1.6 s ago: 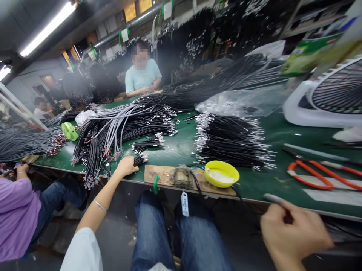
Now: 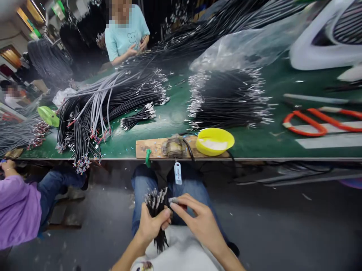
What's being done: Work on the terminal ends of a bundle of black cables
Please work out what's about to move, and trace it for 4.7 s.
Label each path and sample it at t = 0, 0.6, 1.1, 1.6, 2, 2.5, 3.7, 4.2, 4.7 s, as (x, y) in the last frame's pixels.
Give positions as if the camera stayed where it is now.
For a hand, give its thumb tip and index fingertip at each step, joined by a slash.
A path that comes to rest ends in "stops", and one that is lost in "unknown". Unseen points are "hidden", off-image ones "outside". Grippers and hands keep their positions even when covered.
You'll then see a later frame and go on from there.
bundle of short black cables with metal terminals: (158, 215) (159, 216) (158, 215) (158, 217) (158, 215) (157, 216) (151, 233) (152, 226) (153, 219)
left hand: (169, 205)/(168, 211) (171, 207)/(167, 211) (170, 207)/(167, 209) (166, 206)/(169, 211) (169, 205)/(166, 209) (168, 205)/(167, 211) (161, 219)/(157, 222) unknown
right hand: (171, 201)/(171, 207) (170, 198)/(168, 205) (172, 197)/(172, 208) (172, 195)/(167, 199) (173, 198)/(173, 206) (172, 196)/(171, 203) (162, 216)/(163, 222) unknown

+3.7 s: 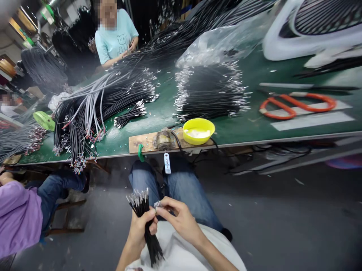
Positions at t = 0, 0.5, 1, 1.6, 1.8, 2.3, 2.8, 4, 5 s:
bundle of short black cables with metal terminals: (145, 223) (146, 216) (146, 209) (149, 194) (146, 184) (149, 179) (151, 188) (155, 203) (151, 193)

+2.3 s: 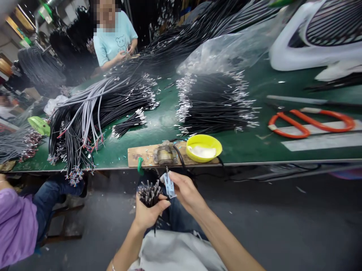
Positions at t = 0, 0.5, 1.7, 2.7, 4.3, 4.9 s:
bundle of short black cables with metal terminals: (150, 199) (153, 210) (157, 225) (153, 214) (150, 214) (145, 203)
left hand: (169, 198)/(164, 200) (171, 208)/(165, 208) (169, 215)/(164, 214) (168, 211)/(165, 218) (163, 208)/(160, 212) (165, 205)/(158, 204)
right hand: (166, 173)/(165, 183) (174, 185)/(173, 196) (164, 205)/(168, 214) (169, 207)/(170, 212) (165, 206)/(165, 208) (172, 175)/(170, 187)

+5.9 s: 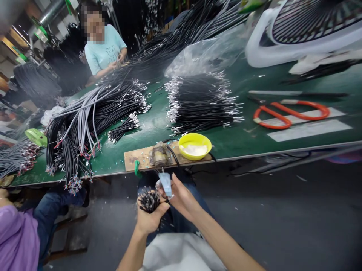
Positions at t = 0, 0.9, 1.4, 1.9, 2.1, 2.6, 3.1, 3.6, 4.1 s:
bundle of short black cables with metal terminals: (150, 204) (157, 229) stops
left hand: (169, 202)/(165, 204) (170, 221)/(167, 220) (165, 219)/(169, 222) (168, 218)/(167, 220) (162, 209)/(163, 213) unknown
right hand: (170, 173)/(160, 186) (168, 197)/(170, 202) (162, 205)/(168, 218) (162, 205)/(165, 214) (163, 203)/(165, 212) (164, 204)/(166, 214) (163, 206)/(166, 216) (162, 210)/(161, 211) (165, 208)/(168, 212)

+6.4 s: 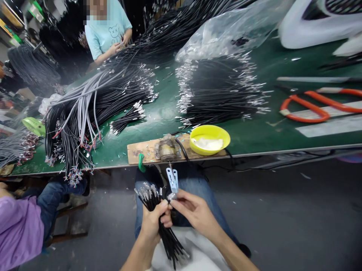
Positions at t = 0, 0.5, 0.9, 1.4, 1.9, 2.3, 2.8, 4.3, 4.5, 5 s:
bundle of short black cables with metal terminals: (159, 221) (150, 210) (150, 202) (153, 200) (154, 215) (157, 219) (162, 229) (161, 226) (160, 225) (160, 221)
left hand: (165, 200)/(166, 207) (172, 210)/(165, 208) (174, 201)/(167, 201) (177, 201)/(169, 200) (164, 202)/(163, 209) (165, 203)/(161, 204) (176, 221)/(173, 218) (167, 210)/(165, 216) (167, 209)/(164, 215) (172, 207)/(167, 210)
right hand: (172, 200)/(171, 201) (176, 182)/(179, 192) (169, 167)/(169, 181) (176, 166)/(167, 178) (179, 198)/(173, 201) (167, 199)/(166, 199) (175, 197)/(175, 200) (168, 203)/(170, 210) (171, 200)/(170, 207) (169, 199)/(172, 208)

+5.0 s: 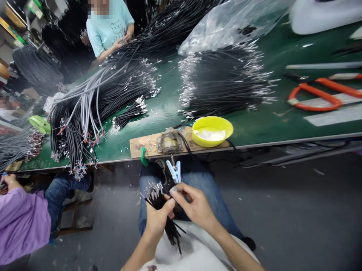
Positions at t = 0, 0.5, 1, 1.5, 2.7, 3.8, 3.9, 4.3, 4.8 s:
bundle of short black cables with metal terminals: (162, 212) (160, 207) (163, 218) (160, 211) (177, 209) (158, 206) (159, 206) (159, 207) (163, 210)
left hand: (174, 198)/(169, 202) (174, 201)/(170, 202) (170, 199)/(167, 203) (166, 191)/(163, 200) (186, 189)/(179, 197) (167, 188)/(165, 194) (170, 189)/(167, 195) (169, 188)/(163, 194) (175, 198)/(171, 202)
right hand: (171, 190)/(174, 199) (171, 190)/(181, 202) (171, 195)/(174, 198) (174, 198)/(173, 206) (186, 186)/(183, 197) (181, 186)/(177, 188) (178, 186)/(173, 187) (174, 189)/(175, 198) (172, 190)/(177, 199)

